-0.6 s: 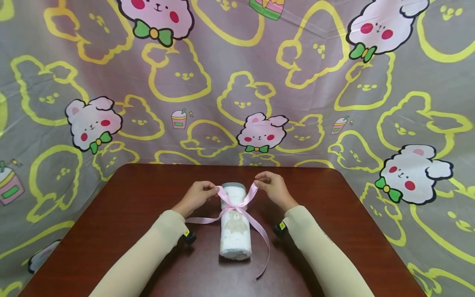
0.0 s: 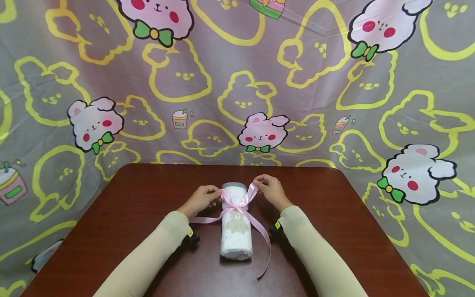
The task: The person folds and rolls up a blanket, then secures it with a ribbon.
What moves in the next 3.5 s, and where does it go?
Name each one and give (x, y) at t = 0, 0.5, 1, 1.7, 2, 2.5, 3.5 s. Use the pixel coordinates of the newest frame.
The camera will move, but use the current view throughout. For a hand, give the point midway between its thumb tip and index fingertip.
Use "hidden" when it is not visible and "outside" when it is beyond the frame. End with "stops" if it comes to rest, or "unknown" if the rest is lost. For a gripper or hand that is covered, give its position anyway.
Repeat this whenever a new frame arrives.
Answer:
left hand: (222, 195) (221, 197) (222, 197) (221, 200) (220, 200) (220, 204) (209, 227)
right hand: (254, 182) (259, 205) (250, 222) (262, 234) (270, 238) (262, 224) (265, 226)

